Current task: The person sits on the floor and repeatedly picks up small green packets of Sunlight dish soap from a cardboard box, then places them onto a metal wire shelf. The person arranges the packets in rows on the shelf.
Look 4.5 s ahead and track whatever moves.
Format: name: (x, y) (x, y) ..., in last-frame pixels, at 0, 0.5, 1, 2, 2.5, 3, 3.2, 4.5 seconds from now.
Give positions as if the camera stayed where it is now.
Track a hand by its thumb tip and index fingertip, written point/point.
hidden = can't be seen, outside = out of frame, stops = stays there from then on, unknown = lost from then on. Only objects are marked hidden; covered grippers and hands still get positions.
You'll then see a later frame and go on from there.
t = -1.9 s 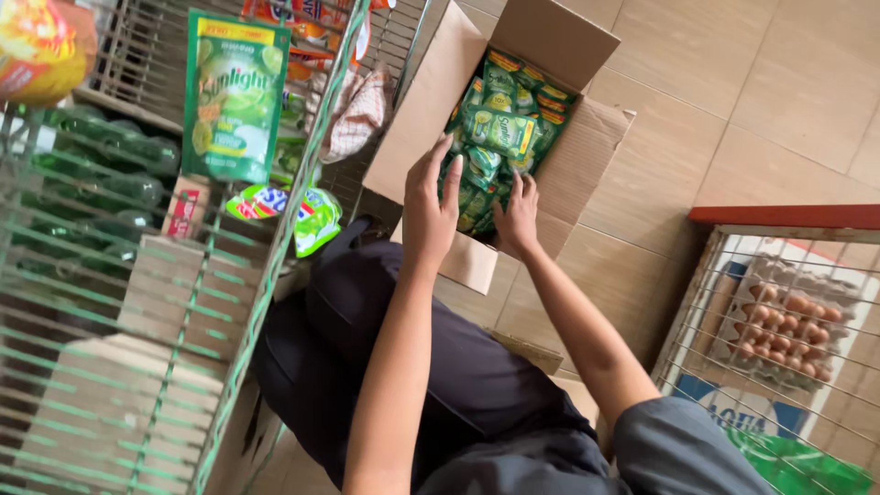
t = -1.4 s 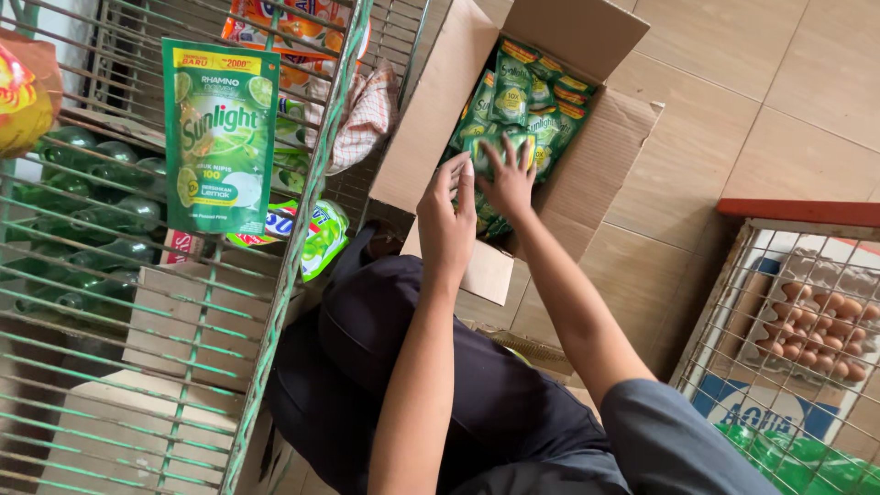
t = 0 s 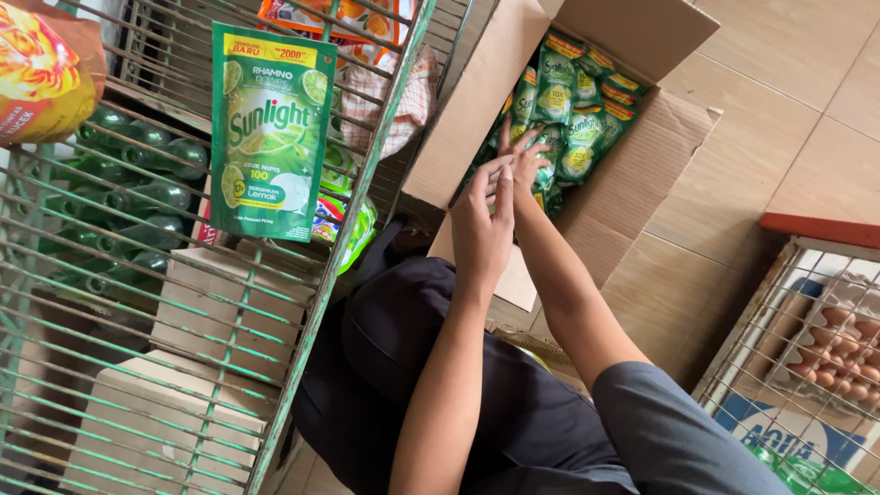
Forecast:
green Sunlight dish soap packet: hidden hidden (553, 186) (58, 421) (55, 470) stops
green Sunlight dish soap packet: hidden hidden (554, 188) (50, 425) outside stops
green Sunlight dish soap packet: hidden hidden (560, 177) (165, 341) (171, 398) (142, 472) outside outside
green Sunlight dish soap packet: hidden hidden (561, 204) outside outside outside outside outside
green Sunlight dish soap packet: hidden hidden (560, 217) outside hidden hidden hidden hidden
left hand: (507, 171)/(510, 159) (503, 167)/(505, 155) (491, 225)/(492, 215) outside outside (181, 483)/(113, 490) (178, 485)/(115, 490) (185, 483)/(136, 482)
right hand: (511, 140)/(510, 108) (535, 170)/(523, 147) (562, 225)/(566, 207) (243, 379)/(136, 391) (258, 415)/(193, 360) (283, 418)/(216, 413) (255, 393)/(188, 401) (244, 460)/(189, 441)

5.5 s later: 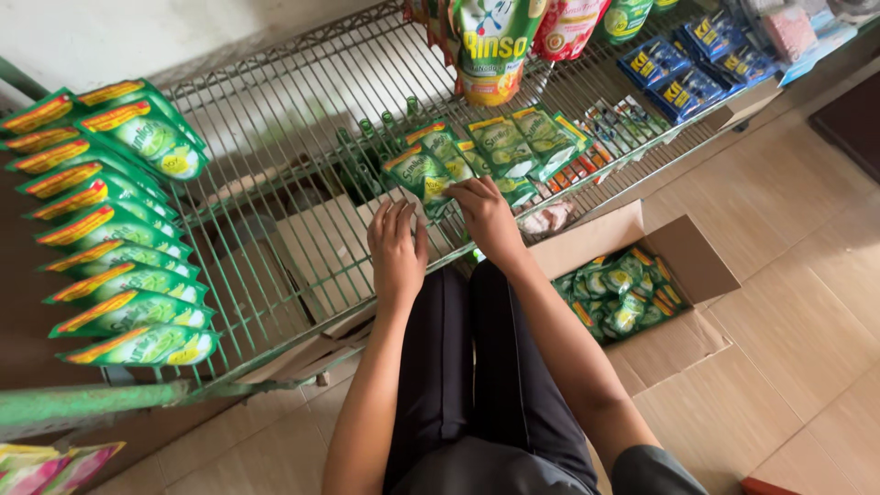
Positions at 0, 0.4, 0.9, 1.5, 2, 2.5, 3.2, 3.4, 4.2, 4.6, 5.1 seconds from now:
green Sunlight dish soap packet: (419, 177) (432, 214) (423, 231) (424, 234) (430, 246) (414, 254) (448, 258) (440, 256) (289, 275) (266, 259) (204, 175)
left hand: (421, 221)/(411, 204) (451, 268)/(425, 223) (417, 263)/(412, 249) (416, 271)/(403, 273) (439, 298)/(413, 261) (394, 232)/(398, 230) (447, 233)/(449, 222) (436, 227)/(439, 217) (287, 228)/(288, 221) (268, 227)/(267, 224) (269, 237)/(232, 216)
right hand: (462, 202)/(446, 186) (468, 244)/(465, 233) (460, 266)/(460, 250) (450, 272)/(447, 259) (474, 263)/(462, 255) (477, 303)/(462, 300) (484, 244)/(479, 227) (473, 221)/(475, 223) (328, 210)/(342, 194) (322, 243)/(320, 239) (260, 173)/(261, 174)

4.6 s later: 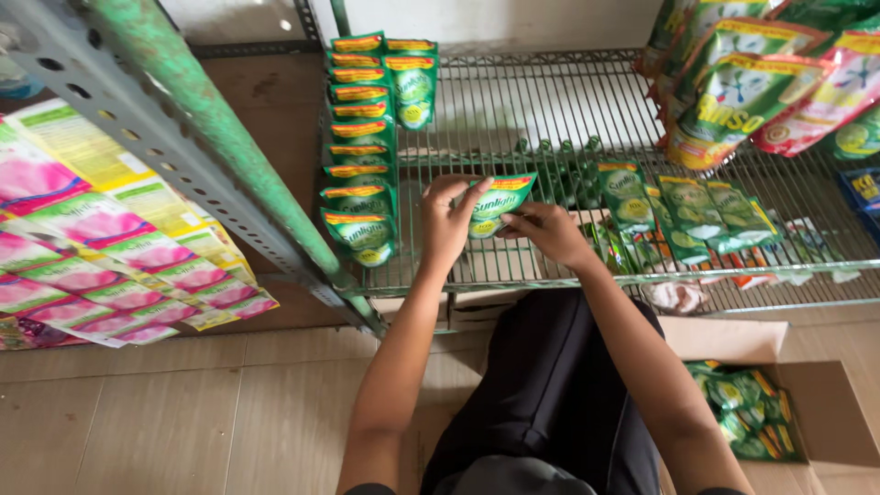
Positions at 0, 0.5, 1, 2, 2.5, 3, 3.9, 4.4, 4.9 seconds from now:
green Sunlight dish soap packet: (495, 205) (456, 129) (421, 109) (411, 92) stops
green Sunlight dish soap packet: (626, 197) (626, 197) (626, 197) (626, 197) (622, 194) (570, 220) (568, 224) (562, 253) (543, 221)
left hand: (488, 185)/(484, 183) (471, 195)/(458, 166) (465, 196)/(452, 170) (489, 208)/(486, 175) (487, 214)/(484, 188) (549, 259)/(552, 236) (539, 258)/(539, 252) (548, 239)/(554, 254) (522, 218)/(533, 218)
right hand: (505, 219)/(501, 216) (475, 146)/(472, 147) (437, 121)/(437, 126) (632, 229)/(645, 213) (631, 234)/(625, 218) (575, 263)/(598, 247) (589, 265)/(592, 256) (590, 292)/(593, 285) (570, 251)/(573, 236)

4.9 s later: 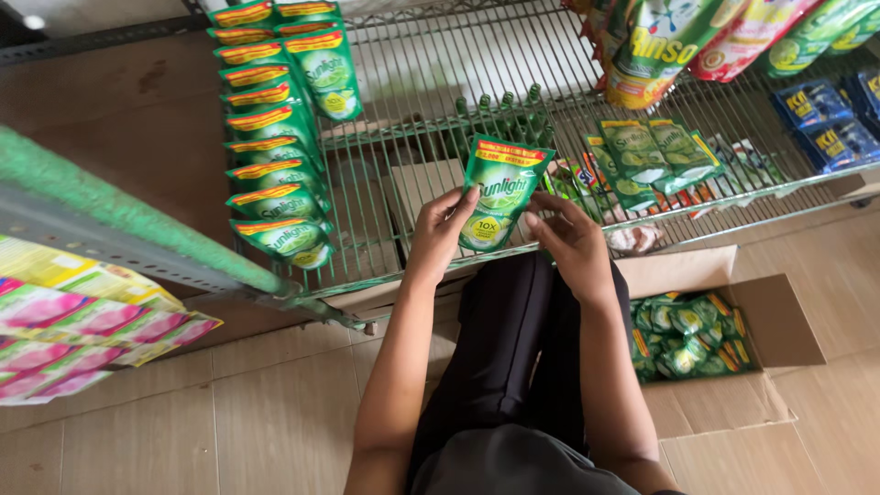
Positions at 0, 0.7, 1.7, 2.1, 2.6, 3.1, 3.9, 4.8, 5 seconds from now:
green Sunlight dish soap packet: (498, 194) (421, 121) (348, 95) (351, 90) (351, 90) hidden hidden hidden hidden
green Sunlight dish soap packet: hidden hidden hidden hidden hidden (768, 325) (705, 310) (787, 245) (769, 238)
left hand: (475, 194)/(487, 190) (407, 185)/(372, 157) (401, 191)/(375, 164) (413, 195)/(385, 165) (474, 175)/(457, 142) (712, 312)/(735, 293) (699, 295)/(700, 278) (701, 279)/(680, 262) (698, 284)/(681, 298)
right hand: (530, 221)/(531, 203) (445, 121)/(444, 129) (366, 92)/(367, 94) (398, 133)/(403, 116) (639, 246)/(633, 247) (698, 392)/(725, 390) (658, 339)/(682, 356) (697, 324)/(694, 316) (693, 317)/(685, 315)

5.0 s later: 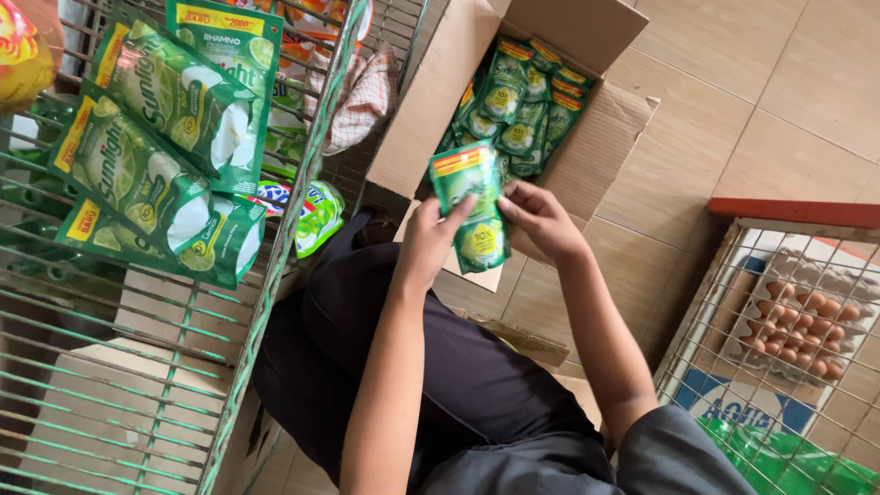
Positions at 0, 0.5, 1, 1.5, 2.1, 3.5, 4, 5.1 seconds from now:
green Sunlight dish soap packet: (470, 206) (427, 148) (422, 141) (460, 153) (449, 164) (406, 157) (397, 170) outside
green Sunlight dish soap packet: (524, 128) (512, 135) (511, 156) (489, 189) (453, 164) (418, 152) (408, 165) outside
green Sunlight dish soap packet: hidden hidden hidden hidden hidden (482, 202) (474, 208) (544, 317)
green Sunlight dish soap packets, small bunch: hidden hidden hidden hidden hidden hidden (475, 205) (545, 346)
left hand: (473, 199)/(474, 208) (424, 158)/(439, 173) (412, 143)/(431, 156) (444, 153)/(452, 164) (425, 163)/(421, 156) (409, 146)/(409, 129) (406, 152)/(408, 134) (351, 453)/(353, 444)
right hand: (504, 199)/(497, 197) (511, 140)/(518, 145) (520, 177)/(529, 178) (504, 223)/(520, 218) (508, 163)/(505, 158) (512, 224)/(506, 219) (466, 215)/(484, 186) (586, 313)/(581, 298)

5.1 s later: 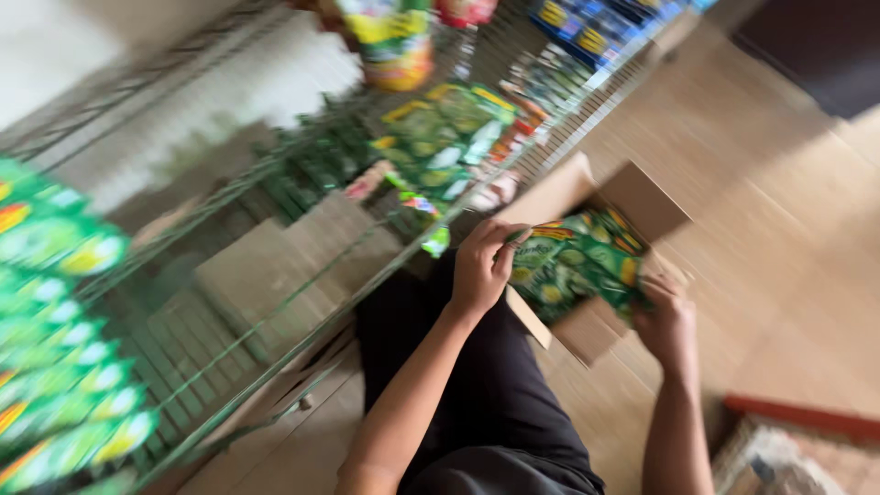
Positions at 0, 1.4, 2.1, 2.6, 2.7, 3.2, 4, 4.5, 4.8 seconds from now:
green Sunlight dish soap packet: (536, 247) (371, 173) (333, 212) (401, 259) (402, 260) (425, 245) (491, 234) (643, 285) (630, 281)
green Sunlight dish soap packet: (542, 250) (393, 225) (392, 198) stops
green Sunlight dish soap packet: (612, 272) (445, 176) stops
green Sunlight dish soap packets, small bunch: (612, 272) (385, 135) stops
white and red checked cloth: (495, 191) (495, 191) (495, 191) (495, 191) (495, 191) (495, 191) (592, 226) (677, 251) (659, 265)
left hand: (511, 240)/(521, 229) (368, 212)/(368, 206) (321, 232)/(332, 225) (378, 286)/(386, 271) (390, 294)/(397, 274) (416, 272)/(422, 283) (477, 260)/(479, 255) (625, 310)/(634, 297) (610, 297)/(615, 288)
right hand: (633, 297)/(634, 281) (455, 251)/(468, 223) (443, 266)/(448, 239) (436, 284)/(427, 276) (440, 283)/(431, 275) (542, 239)/(542, 225) (630, 239)/(629, 233) (674, 266)/(683, 236) (657, 277)/(676, 251)

